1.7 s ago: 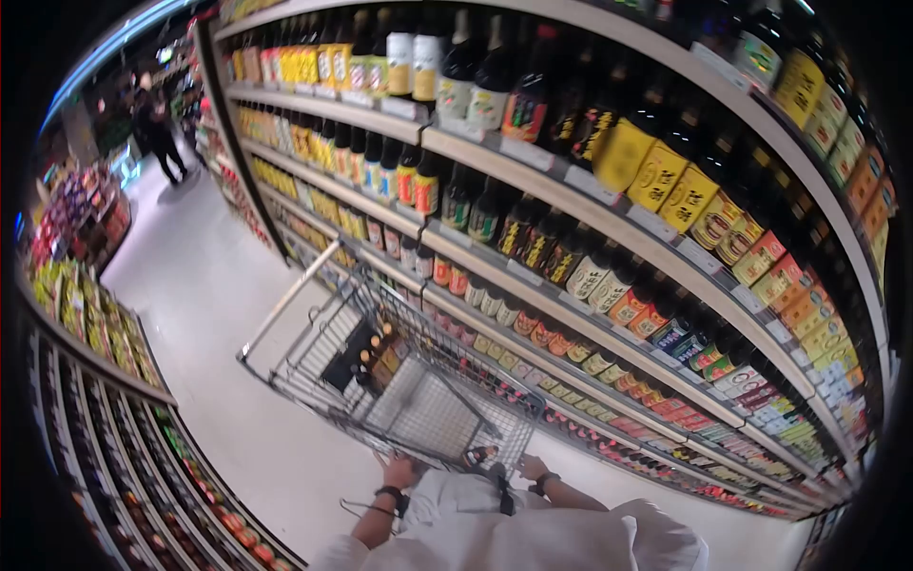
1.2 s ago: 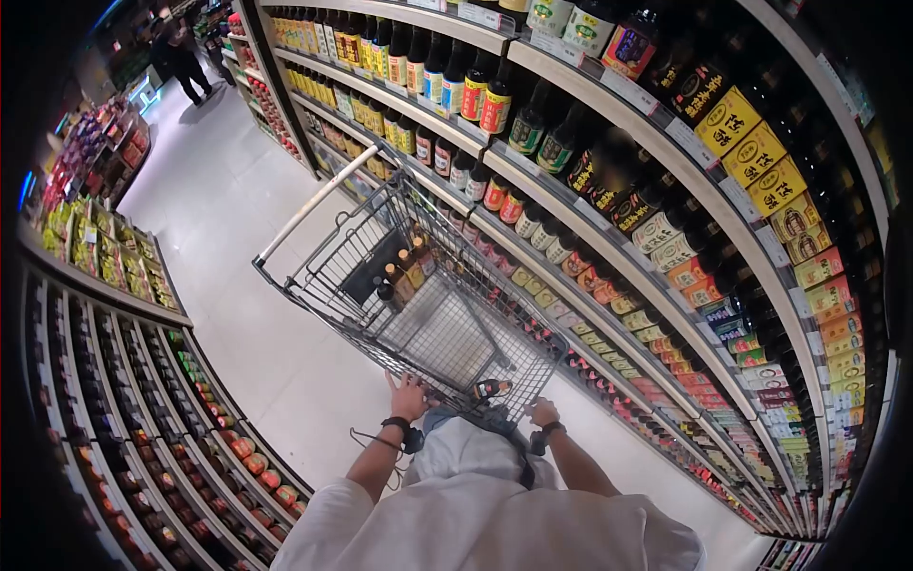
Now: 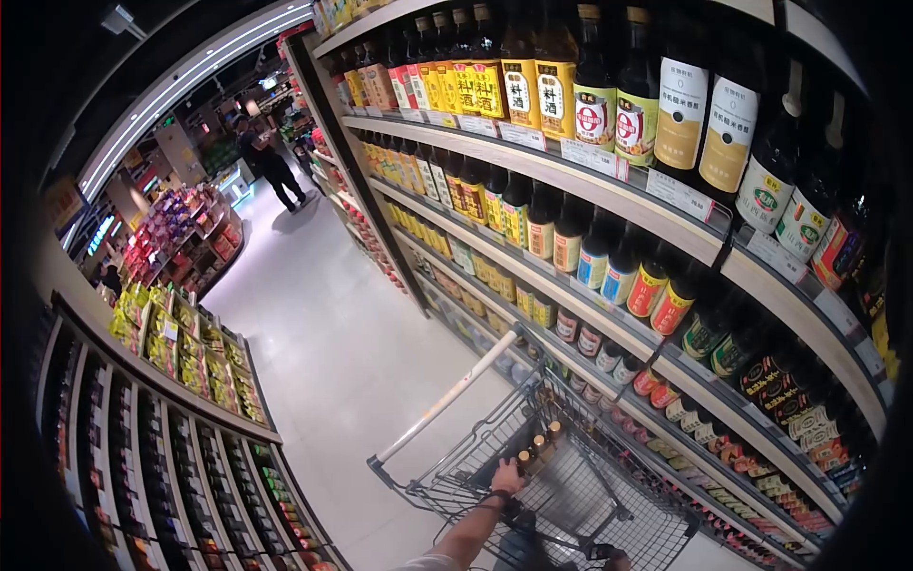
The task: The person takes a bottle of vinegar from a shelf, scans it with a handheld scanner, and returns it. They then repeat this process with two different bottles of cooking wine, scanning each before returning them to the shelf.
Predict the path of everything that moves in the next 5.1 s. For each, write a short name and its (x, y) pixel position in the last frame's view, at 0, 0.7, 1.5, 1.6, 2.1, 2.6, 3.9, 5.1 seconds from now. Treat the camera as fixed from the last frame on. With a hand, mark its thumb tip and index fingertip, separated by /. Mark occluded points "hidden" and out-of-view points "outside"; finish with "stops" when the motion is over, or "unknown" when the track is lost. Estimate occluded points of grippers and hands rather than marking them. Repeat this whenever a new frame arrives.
black handheld barcode scanner: (599, 551) (566, 550) (638, 530) (647, 545) (677, 564) outside outside (636, 557)
dark vinegar bottle with black and gold label: (522, 465) (514, 475) (568, 569) outside (603, 552) (537, 540) (517, 515) (526, 533)
left hand: (524, 479)/(515, 462) (519, 489)/(518, 481) outside/(589, 565) outside/(613, 564) outside/(632, 550) outside/(579, 552) (494, 536)/(551, 538) (529, 543)/(561, 552)
right hand: (606, 546)/(605, 546) (585, 562)/(585, 558) outside/(644, 570) outside outside outside outside (624, 563)/(622, 566)

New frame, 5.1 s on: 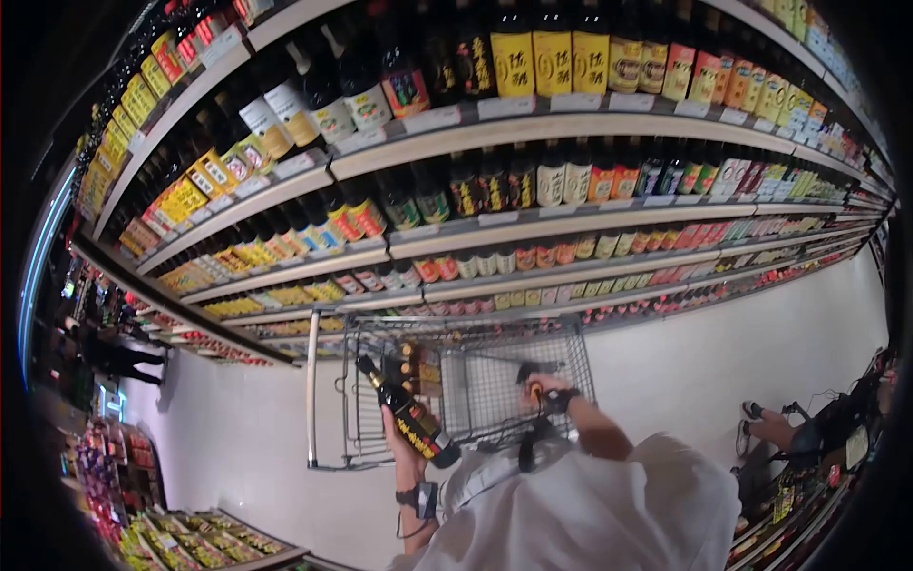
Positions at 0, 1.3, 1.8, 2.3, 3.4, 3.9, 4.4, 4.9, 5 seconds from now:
black handheld barcode scanner: (534, 377) (527, 422) stops
dark vinegar bottle with black and gold label: (412, 418) (438, 403) (466, 378) (476, 228) (442, 60) stops
left hand: (377, 409)/(413, 402) (450, 404)/(431, 390) (482, 423)/(437, 383) (445, 402)/(431, 379) (453, 452)/(443, 449) stops
right hand: (526, 387)/(529, 390) (507, 377)/(502, 373) (456, 343)/(449, 353) (467, 197)/(464, 179) (417, 21)/(429, 14) (422, 21)/(444, 20) (389, 13)/(387, 14) unknown

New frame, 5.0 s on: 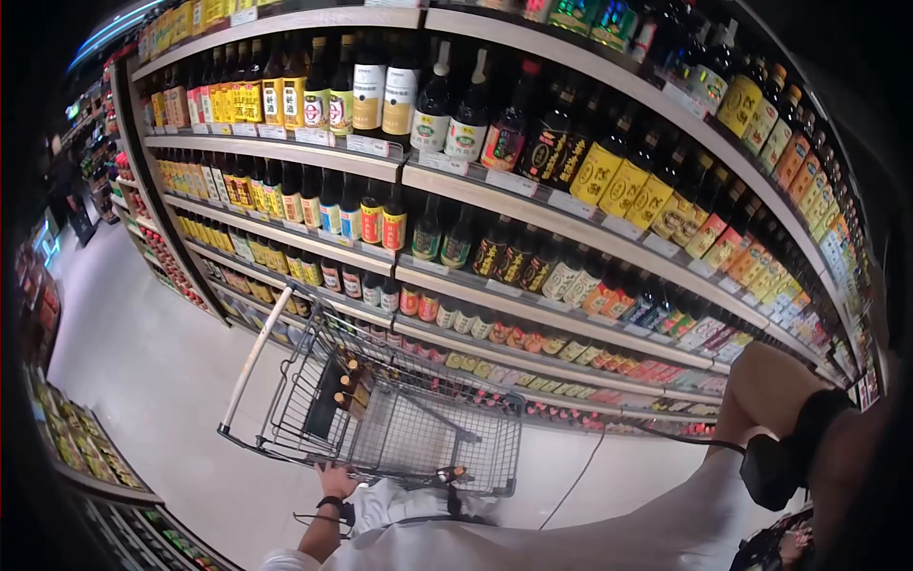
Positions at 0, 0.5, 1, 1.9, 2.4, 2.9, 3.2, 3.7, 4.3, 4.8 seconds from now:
metal shopping cart: (392, 403) (392, 403) (392, 403) (392, 403) (392, 403) (392, 403) (392, 403) (318, 407) (301, 393) (278, 385)
left hand: (362, 478)/(355, 475) (364, 481)/(355, 475) (365, 482)/(357, 475) (368, 489)/(353, 482) (356, 485)/(347, 481) (334, 490)/(323, 470) (340, 510)/(333, 484) (315, 503)/(304, 479) (273, 491)/(263, 468) (240, 473)/(231, 441)

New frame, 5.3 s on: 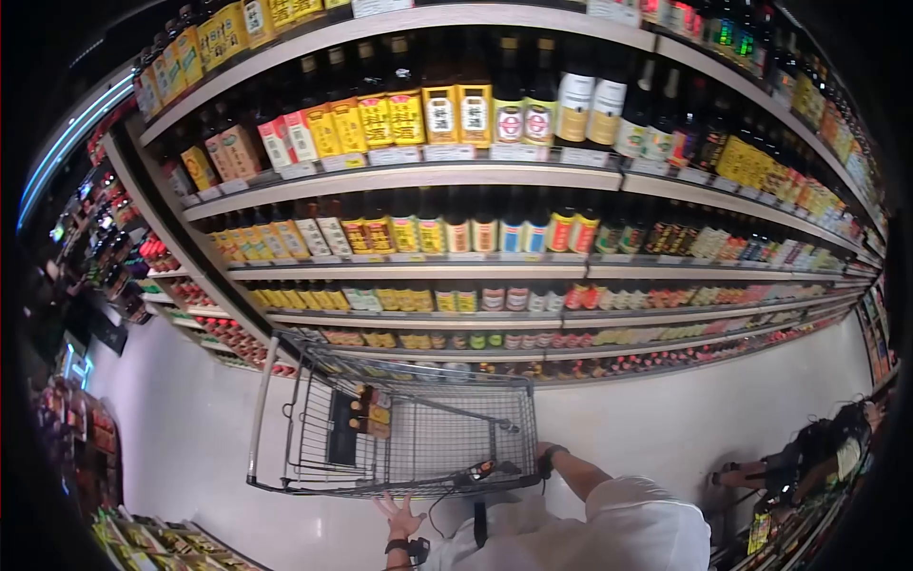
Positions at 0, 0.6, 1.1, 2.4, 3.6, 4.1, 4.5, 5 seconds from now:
metal shopping cart: (411, 424) (359, 413) (328, 408) (344, 412) stops
black handheld barcode scanner: (482, 470) (482, 470) (482, 470) hidden (284, 397) (238, 386) (242, 369) (225, 376)
amber cooking wine bottle with peach label: (371, 427) (371, 427) (371, 427) hidden (235, 399) (199, 370) (203, 366) (207, 359)
left hand: (428, 517)/(411, 496) (360, 484)/(355, 479) (318, 481)/(318, 473) (293, 410)/(287, 400) (228, 394)/(228, 393) (184, 342)/(187, 346) (178, 350)/(194, 335) (193, 350)/(214, 346)
right hand: (532, 460)/(533, 463) (498, 470)/(499, 455) (460, 472)/(471, 456) (380, 433)/(385, 429) (278, 413)/(288, 410) (231, 414)/(235, 397) (225, 404)/(234, 388) (214, 400)/(220, 387)

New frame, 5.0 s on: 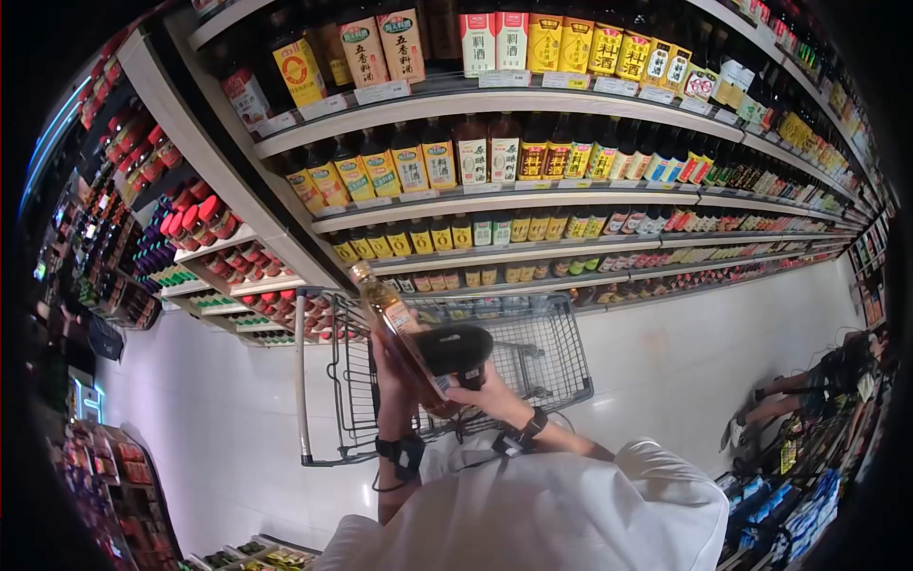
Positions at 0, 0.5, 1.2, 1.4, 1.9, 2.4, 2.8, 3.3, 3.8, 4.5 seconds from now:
black handheld barcode scanner: (454, 353) (418, 417) (429, 399) (438, 395) (439, 403) (444, 403) (444, 403) (515, 339) (533, 397) (516, 398)
amber cooking wine bottle with peach label: (405, 340) (369, 349) (356, 350) (364, 357) (365, 363) (368, 371) (373, 371) (389, 390) (408, 405) (423, 402)
left hand: (371, 334)/(405, 317) (334, 340)/(379, 316) (360, 347)/(349, 326) (367, 344)/(342, 326) (356, 344)/(349, 335) (360, 350)/(357, 343) (368, 351)/(359, 343) (384, 369)/(379, 365) (417, 392)/(400, 384) (420, 389)/(430, 385)
right hand: (447, 394)/(442, 372) (446, 424)/(440, 401) (456, 415)/(450, 393) (466, 409)/(453, 386) (476, 408)/(457, 386) (477, 408)/(458, 384) (476, 408)/(457, 383) (505, 350)/(505, 350) (536, 385)/(533, 384) (516, 361)/(511, 358)

